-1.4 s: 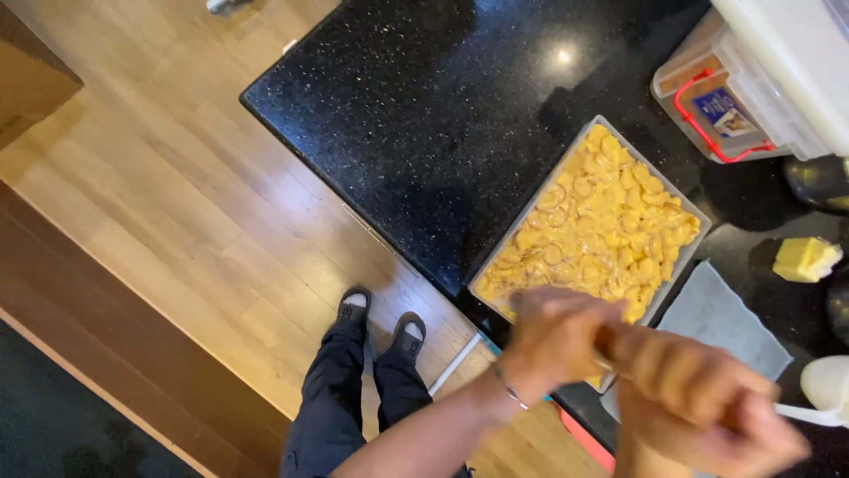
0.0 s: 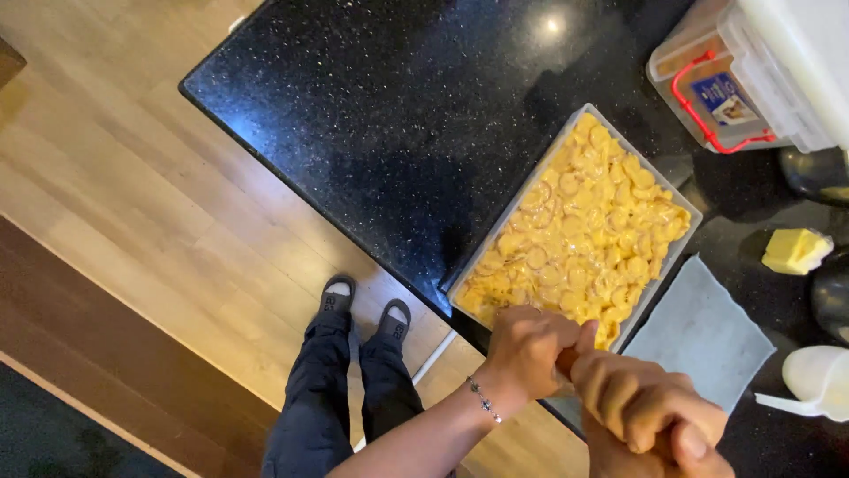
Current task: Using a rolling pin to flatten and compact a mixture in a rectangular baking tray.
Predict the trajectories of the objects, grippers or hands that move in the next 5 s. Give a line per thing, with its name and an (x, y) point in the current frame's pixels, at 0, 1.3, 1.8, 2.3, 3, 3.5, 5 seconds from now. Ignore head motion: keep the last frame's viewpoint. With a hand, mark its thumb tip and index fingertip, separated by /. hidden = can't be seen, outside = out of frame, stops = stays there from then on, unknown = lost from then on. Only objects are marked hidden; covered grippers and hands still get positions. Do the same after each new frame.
wooden rolling pin: (573, 362) (459, 279) (434, 269) (574, 390) (601, 369) (623, 339) (627, 285)
rectangular baking tray of yellow mixture: (574, 242) (577, 214) stops
left hand: (594, 328)/(560, 362) (488, 299)/(475, 325) (462, 293)/(473, 299) (546, 384)/(542, 373) (617, 324)/(579, 349) (625, 304)/(605, 323) (618, 274)/(608, 275)
right hand: (677, 439)/(637, 451) (710, 313)/(718, 313) outside outside/(775, 444) (766, 444)/outside (812, 384)/(738, 424) (832, 301)/(753, 358)

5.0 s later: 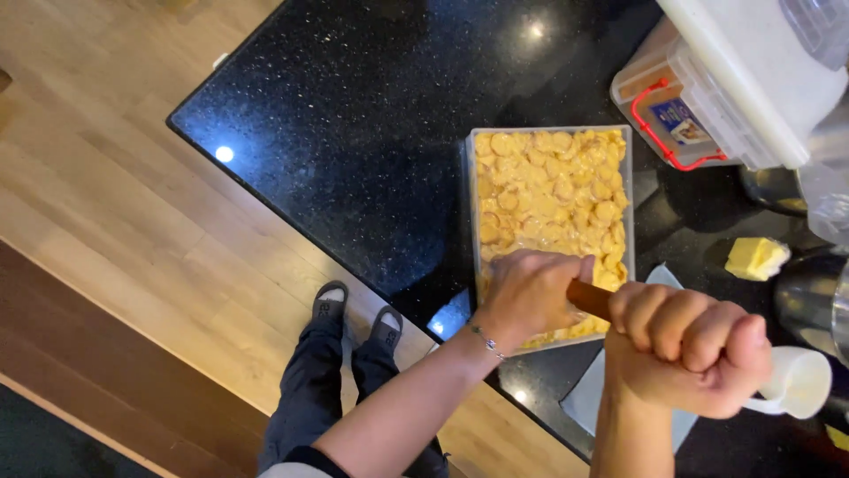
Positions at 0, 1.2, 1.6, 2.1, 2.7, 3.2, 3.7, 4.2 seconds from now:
wooden rolling pin: (593, 300) (580, 316) (571, 341) (578, 314) (611, 342) (551, 327) (567, 299) (592, 341)
left hand: (590, 286)/(581, 287) (589, 280)/(569, 307) (579, 291)/(555, 324) (583, 276)/(568, 307) (604, 303)/(595, 319) (562, 282)/(542, 313) (570, 281)/(559, 284) (593, 305)/(583, 316)
right hand: (754, 322)/(696, 370) (714, 376)/(667, 406) (706, 403)/(661, 425) (713, 352)/(668, 396) (774, 389)/(711, 424) (676, 366)/(634, 396) (694, 336)/(658, 365) (752, 397)/(699, 419)

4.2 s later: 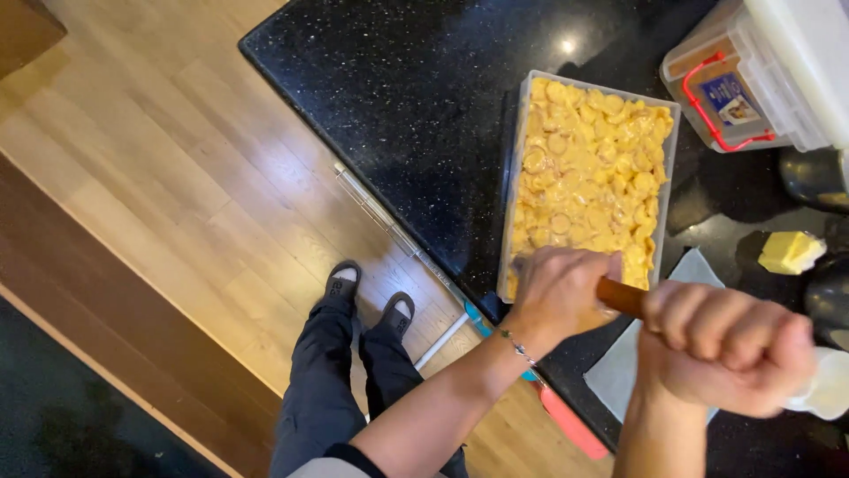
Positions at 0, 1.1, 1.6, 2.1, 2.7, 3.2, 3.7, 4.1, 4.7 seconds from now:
wooden rolling pin: (621, 297) (575, 311) (620, 290) (631, 226) (635, 273) (597, 276) (576, 299) (596, 315) (612, 272)
left hand: (619, 273)/(608, 284) (590, 285)/(566, 310) (619, 267)/(597, 289) (615, 229)/(607, 227) (621, 242)/(603, 270) (600, 248)/(575, 278) (581, 260)/(557, 291) (605, 286)/(572, 311) (608, 249)/(588, 272)
right hand: (796, 323)/(733, 360) (709, 350)/(664, 388) (778, 307)/(716, 352) (788, 166)/(746, 226) (800, 259)/(748, 318) (734, 297)/(688, 340) (705, 333)/(654, 364) (733, 365)/(672, 397) (767, 307)/(694, 347)

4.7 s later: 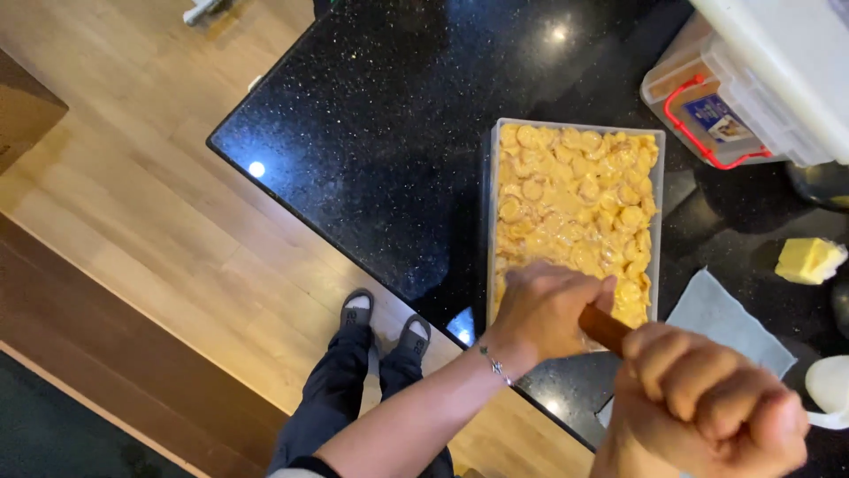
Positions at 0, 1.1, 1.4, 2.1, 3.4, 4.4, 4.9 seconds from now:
wooden rolling pin: (605, 329) (553, 90) (507, 136) (626, 315) (629, 294) (561, 248) (567, 251)
rectangular baking tray of yellow mixture: (576, 236) (569, 242) (573, 253) (564, 265) stops
left hand: (602, 294)/(585, 318) (530, 127)/(537, 121) (496, 169)/(464, 199) (637, 284)/(610, 304) (623, 246)/(613, 275) (560, 221)/(553, 240) (569, 226)/(568, 236)
right hand: (761, 392)/(693, 423) (670, 350)/(713, 357) (654, 326)/(675, 331) (768, 318)/(726, 368) (788, 313)/(736, 352) (671, 221)/(648, 279) (691, 230)/(667, 288)

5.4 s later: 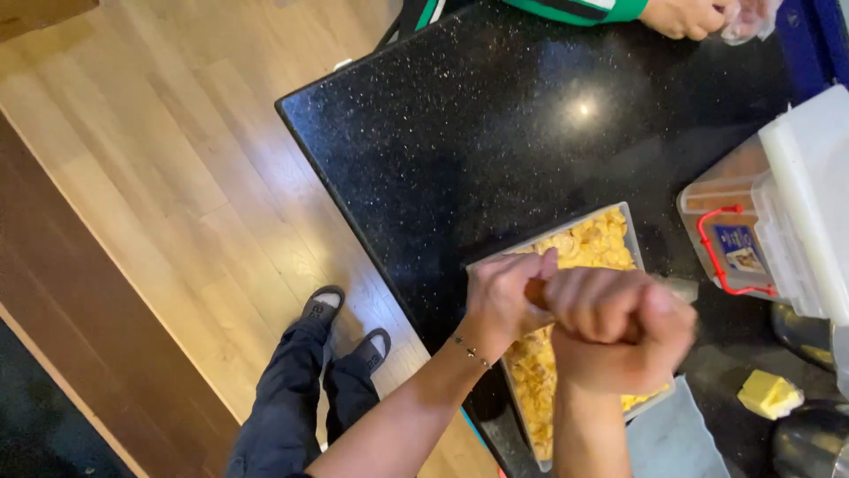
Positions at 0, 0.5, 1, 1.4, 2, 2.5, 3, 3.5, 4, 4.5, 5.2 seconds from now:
wooden rolling pin: (540, 292) (668, 363) (611, 379) (605, 406) (599, 439) (613, 438) (564, 402) (568, 388) (568, 382) (545, 360) (535, 305)
left hand: (561, 263)/(540, 293) (663, 330)/(636, 347) (620, 343)/(593, 368) (611, 367)/(581, 393) (602, 386)/(574, 411) (615, 382)/(590, 404) (577, 363)/(550, 396) (582, 345)/(557, 373) (578, 334)/(550, 362) (562, 315)/(534, 345) (552, 278)/(531, 308)
right hand: (660, 296)/(619, 344) outside/(791, 421) (768, 441)/(702, 468) (753, 457)/outside outside outside outside (701, 442)/(659, 469) (700, 432)/(657, 458) (673, 401)/(624, 432) (650, 331)/(610, 377)

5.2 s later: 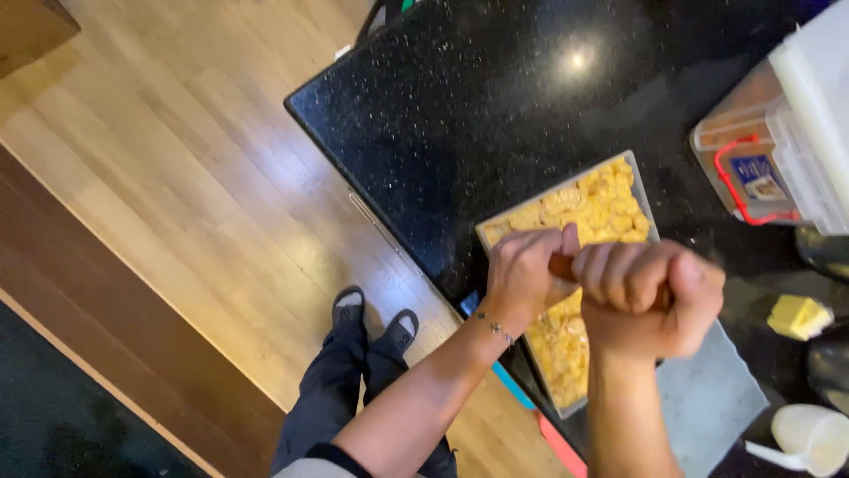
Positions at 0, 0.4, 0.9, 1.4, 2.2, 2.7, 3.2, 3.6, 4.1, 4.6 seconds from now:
wooden rolling pin: (564, 266) (570, 254) (614, 227) (465, 204) (660, 423) (583, 376) (628, 374) (616, 366) (604, 327) (628, 308)
rectangular baking tray of yellow mixture: (584, 281) (584, 281) (584, 281) (590, 279) (609, 273) stops
left hand: (575, 239)/(558, 271) (576, 247)/(565, 245) (566, 237)/(566, 232) (475, 239)/(440, 278) (638, 417)/(617, 404) (606, 346)/(568, 376) (642, 343)/(603, 362) (637, 335)/(596, 363) (616, 310)/(575, 337) (646, 286)/(612, 312)
right hand: (682, 271)/(647, 320) (694, 233)/(663, 283) (794, 239)/(694, 202) (640, 315)/(661, 325) outside (690, 420)/(639, 456) (775, 421)/(715, 456) (756, 416)/(706, 450) (726, 363)/(678, 404) (782, 344)/(731, 381)

